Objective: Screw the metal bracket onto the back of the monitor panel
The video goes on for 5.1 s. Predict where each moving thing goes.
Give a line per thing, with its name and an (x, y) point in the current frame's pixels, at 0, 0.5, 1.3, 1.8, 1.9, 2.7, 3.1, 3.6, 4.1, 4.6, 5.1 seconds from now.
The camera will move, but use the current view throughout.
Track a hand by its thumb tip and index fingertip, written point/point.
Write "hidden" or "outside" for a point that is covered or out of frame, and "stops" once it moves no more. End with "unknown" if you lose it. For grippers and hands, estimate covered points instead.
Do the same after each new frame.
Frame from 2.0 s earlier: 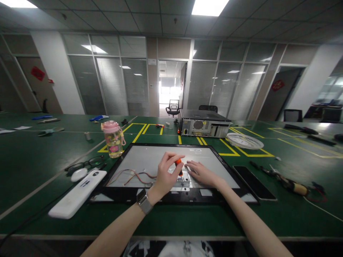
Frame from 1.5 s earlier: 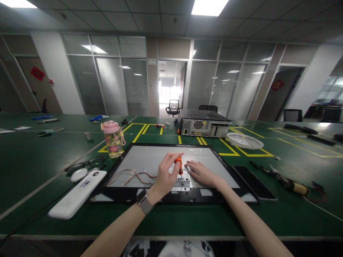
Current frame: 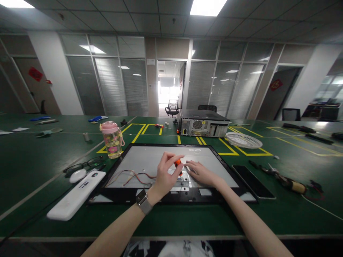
right hand: (188, 172)/(183, 166) (188, 172)/(184, 166) (188, 172)/(183, 167) (188, 172)/(183, 167) (188, 172)/(183, 167) (188, 172)/(184, 166) (188, 173)/(183, 166) (188, 176)/(184, 166) (189, 180)/(185, 167) stops

